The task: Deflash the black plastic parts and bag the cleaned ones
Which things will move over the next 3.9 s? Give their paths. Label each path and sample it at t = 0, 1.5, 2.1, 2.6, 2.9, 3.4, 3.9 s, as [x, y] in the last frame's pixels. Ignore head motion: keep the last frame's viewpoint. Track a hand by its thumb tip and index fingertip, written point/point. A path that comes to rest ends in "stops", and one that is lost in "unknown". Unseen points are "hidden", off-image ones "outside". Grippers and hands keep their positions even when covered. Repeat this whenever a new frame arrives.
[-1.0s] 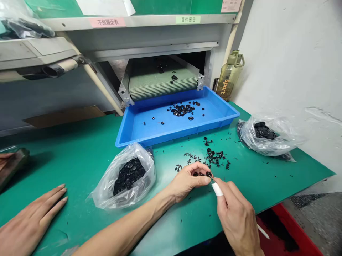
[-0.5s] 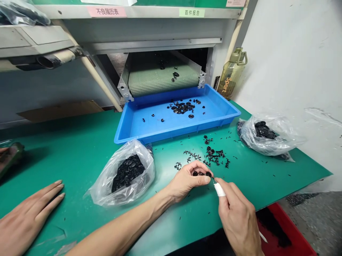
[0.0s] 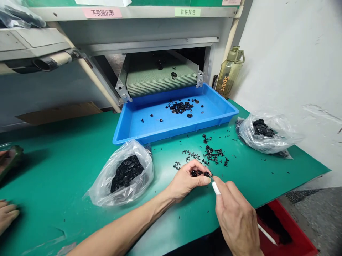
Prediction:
white-handled trimming knife: [242, 210] [243, 213] [244, 212] [224, 191] [225, 189] [226, 186] hidden
left hand: [212, 181]/[204, 173] [216, 179]/[210, 176] [216, 180]/[211, 177] [212, 177]/[212, 175] [211, 176]/[212, 174] [211, 176]/[209, 167] [180, 163]/[179, 173]
right hand: [218, 190]/[214, 176] [218, 192]/[214, 180] [220, 191]/[214, 179] [219, 185]/[210, 186] [217, 182]/[219, 191] [220, 180]/[215, 185] unknown

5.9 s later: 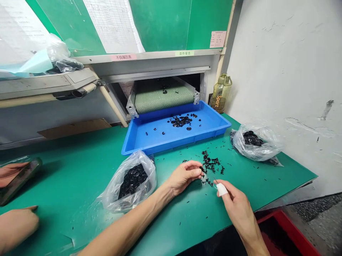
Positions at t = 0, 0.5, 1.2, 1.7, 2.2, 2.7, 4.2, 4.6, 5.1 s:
white-handled trimming knife: [227, 197] [229, 205] [226, 208] [230, 202] [227, 193] [227, 201] [225, 193] [227, 194] [223, 191]
small round black plastic part: [202, 169] [202, 175] [201, 176] [190, 171] hidden hidden hidden hidden hidden
small round black plastic part: hidden hidden hidden [205, 151] [205, 152] [206, 170] hidden hidden hidden
left hand: [203, 171]/[201, 166] [203, 178]/[203, 173] [205, 180]/[199, 175] [197, 170]/[198, 170] [204, 151]/[207, 153] [208, 172]/[206, 169] [202, 154]/[205, 156] [209, 159]/[209, 161] [168, 172]/[171, 175]
right hand: [220, 185]/[213, 183] [215, 189]/[207, 183] [212, 188]/[205, 185] [220, 183]/[212, 182] [221, 182]/[214, 183] [221, 187]/[212, 179] [221, 184]/[212, 180] [221, 183]/[213, 180] [218, 186]/[213, 183]

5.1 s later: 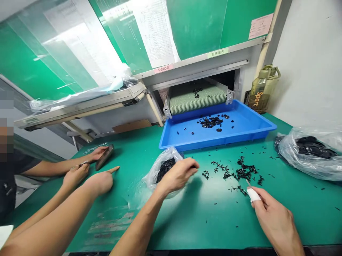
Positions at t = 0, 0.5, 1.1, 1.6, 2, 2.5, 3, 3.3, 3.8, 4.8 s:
white-handled trimming knife: [261, 203] [261, 206] [265, 204] [262, 210] [268, 216] [257, 199] [265, 195] [273, 200] [274, 202] [272, 219]
small round black plastic part: hidden [241, 160] [241, 162] [239, 174] [242, 177] [239, 173] [236, 169] hidden hidden hidden
small round black plastic part: hidden hidden hidden hidden hidden hidden hidden hidden [238, 160] [240, 178]
left hand: [197, 168]/[199, 171] [209, 158]/[212, 158] [239, 164]/[243, 164] [238, 173]/[238, 170] [245, 182]/[240, 176] [242, 176]/[239, 175] [241, 170]/[237, 170] [237, 163]/[243, 164] [242, 164]/[244, 164] [246, 184]/[242, 179]
right hand: [254, 196]/[247, 191] [254, 194]/[246, 190] [256, 193]/[246, 189] [254, 197]/[244, 187] [251, 194]/[244, 183] [246, 188]/[244, 197] [252, 185]/[248, 191] [264, 192]/[255, 192] [263, 190]/[252, 189] [253, 198]/[244, 185]

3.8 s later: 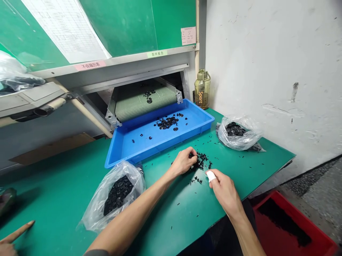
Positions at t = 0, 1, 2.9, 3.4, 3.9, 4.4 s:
white-handled trimming knife: [218, 183] [224, 203] [228, 166] [203, 154] [201, 138] [201, 135]
small round black plastic part: [192, 155] [193, 174] [132, 190] [119, 184] hidden hidden
pile of black plastic trimmings: [200, 162] [200, 162] [200, 162] [200, 162] [200, 162] [196, 173]
left hand: [196, 158]/[198, 157] [198, 178]/[195, 173] [142, 186]/[145, 186] [121, 186]/[127, 180] [182, 163]/[184, 158] [190, 159]/[193, 154]
right hand: [212, 176]/[206, 177] [205, 187]/[198, 178] [221, 166]/[217, 162] [199, 165]/[188, 167] [206, 139]/[202, 135] [191, 158]/[190, 157]

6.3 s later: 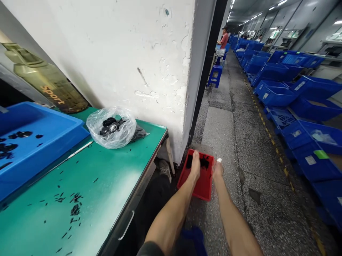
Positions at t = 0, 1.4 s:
left hand: [198, 152]/[199, 149] [15, 198]/[23, 193]
right hand: [217, 155]/[217, 154] [56, 188]/[63, 179]

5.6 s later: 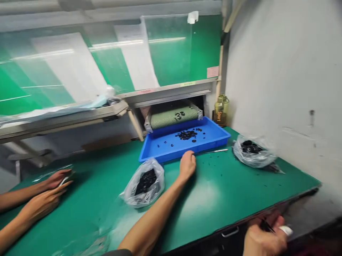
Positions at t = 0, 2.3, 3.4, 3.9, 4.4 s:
small bunch of leftover black trimmings: [267, 227] [299, 208] hidden hidden hidden
left hand: [198, 156]/[200, 155] [267, 170]/[272, 172] outside [200, 212]/[208, 213] [158, 180]/[163, 179]
right hand: [284, 216]/[278, 210] [332, 216]/[314, 200] unknown

